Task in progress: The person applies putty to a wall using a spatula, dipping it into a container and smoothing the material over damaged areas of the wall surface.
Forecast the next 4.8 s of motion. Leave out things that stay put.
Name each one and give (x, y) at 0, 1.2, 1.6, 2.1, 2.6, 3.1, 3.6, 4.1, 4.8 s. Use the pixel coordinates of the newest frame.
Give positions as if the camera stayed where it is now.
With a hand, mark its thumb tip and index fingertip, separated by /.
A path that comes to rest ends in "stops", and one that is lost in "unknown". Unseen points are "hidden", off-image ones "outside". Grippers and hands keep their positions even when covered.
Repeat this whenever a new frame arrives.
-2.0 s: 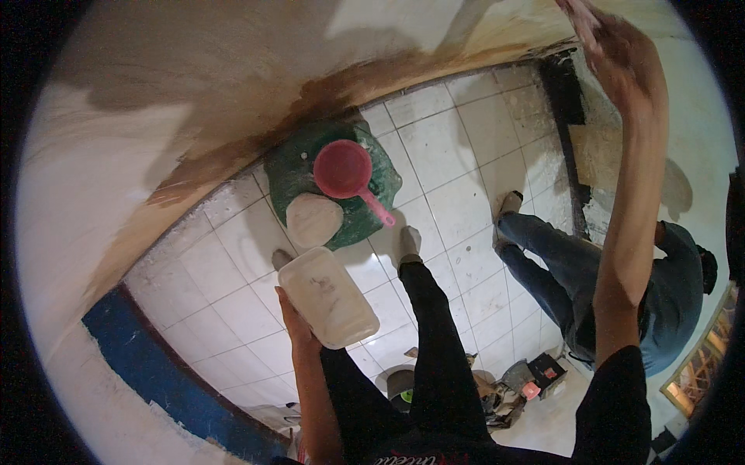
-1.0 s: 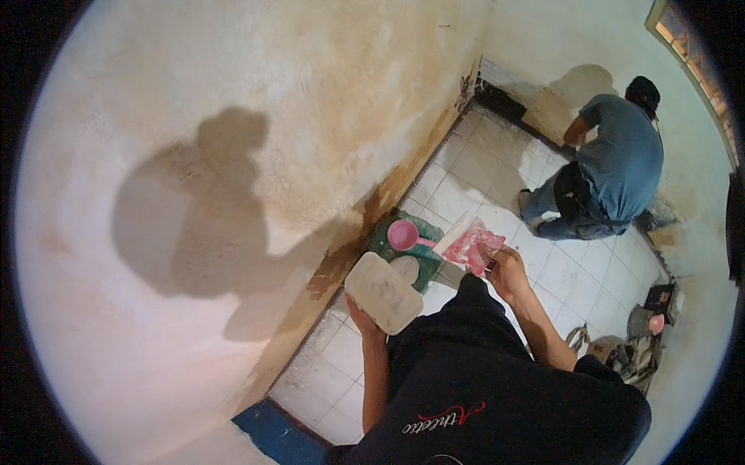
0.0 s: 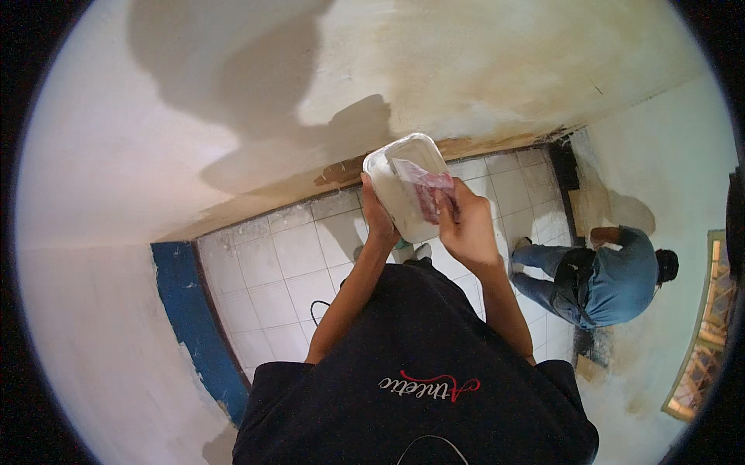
white rectangular plastic putty container: (407, 186) (382, 188) (394, 187) (399, 180) (418, 184) (424, 191) (426, 185) (434, 186) (424, 169)
pink plastic putty spatula: (421, 186) (361, 189) (375, 185) (416, 163) (425, 175) (441, 180) (431, 162) (429, 151) (442, 154)
left hand: (363, 177)/(394, 161) (332, 189)/(359, 170) (344, 182)/(370, 166) (353, 172)/(382, 154) (374, 169)/(403, 158) (380, 178)/(404, 166) (391, 171)/(409, 160) (404, 160)/(413, 152) (384, 152)/(407, 145)
right hand: (442, 197)/(440, 183) (375, 193)/(375, 179) (385, 192)/(385, 177) (419, 161)/(426, 151) (431, 172)/(434, 156) (440, 180)/(449, 161) (439, 170)/(442, 149) (438, 158)/(441, 152) (447, 161)/(447, 141)

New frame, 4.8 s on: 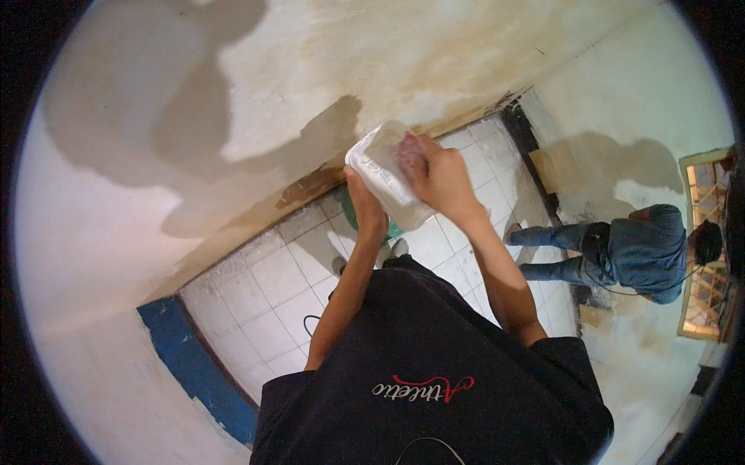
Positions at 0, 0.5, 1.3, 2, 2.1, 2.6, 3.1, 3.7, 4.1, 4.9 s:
white rectangular plastic putty container: (390, 174) (387, 170) (377, 148) (371, 138) (371, 137) (368, 139) (369, 143) (365, 149) stops
pink plastic putty spatula: (407, 157) (409, 157) (392, 164) (405, 134) (406, 137) (406, 135) (362, 162) (359, 134) (347, 144) (358, 134)
left hand: (347, 168)/(367, 154) (342, 174)/(365, 152) (327, 160)/(347, 139) (320, 156)/(333, 129) (321, 156)/(333, 129) (320, 160)/(331, 131) (320, 166)/(339, 137) (315, 173)/(337, 145) (314, 176)/(337, 149) (313, 172)/(327, 146)
right hand: (415, 163)/(410, 143) (421, 160)/(415, 139) (406, 173)/(394, 158) (416, 141)/(412, 127) (418, 145)/(415, 133) (420, 146)/(416, 135) (379, 172)/(371, 161) (373, 161)/(361, 137) (347, 173)/(343, 146) (375, 149)/(367, 132)

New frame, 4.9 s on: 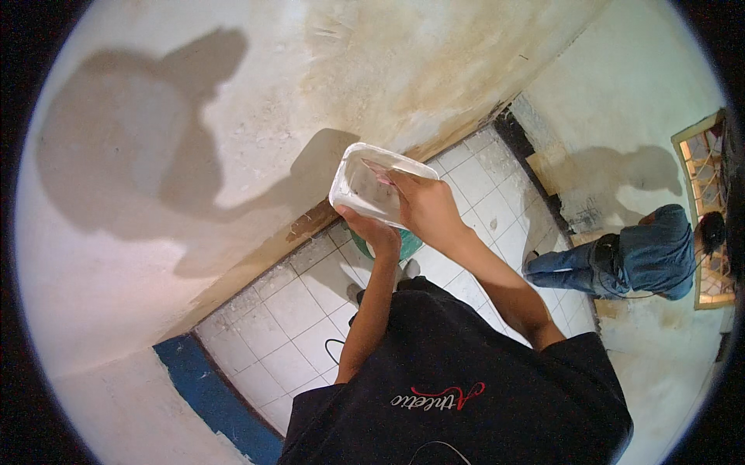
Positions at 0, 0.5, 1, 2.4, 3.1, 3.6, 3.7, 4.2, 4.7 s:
white rectangular plastic putty container: (378, 185) (389, 183) (388, 184) (390, 173) stops
pink plastic putty spatula: (381, 173) (408, 179) (408, 183) (379, 166) (384, 147) (375, 184) (391, 163) (374, 180) (371, 185)
left hand: (337, 212)/(344, 182) (348, 202)/(359, 177) (349, 201)/(356, 178) (358, 185)/(359, 170) (360, 186)/(359, 168) (365, 182)/(365, 171) (355, 188)/(362, 174) (362, 187)/(362, 172) (365, 187)/(360, 173)
right hand: (399, 187)/(390, 171) (416, 177)/(409, 169) (414, 182)/(406, 170) (393, 175)/(383, 161) (401, 154)/(392, 144) (396, 185)/(384, 177) (402, 172)/(390, 162) (395, 180)/(386, 173) (387, 194)/(380, 180)

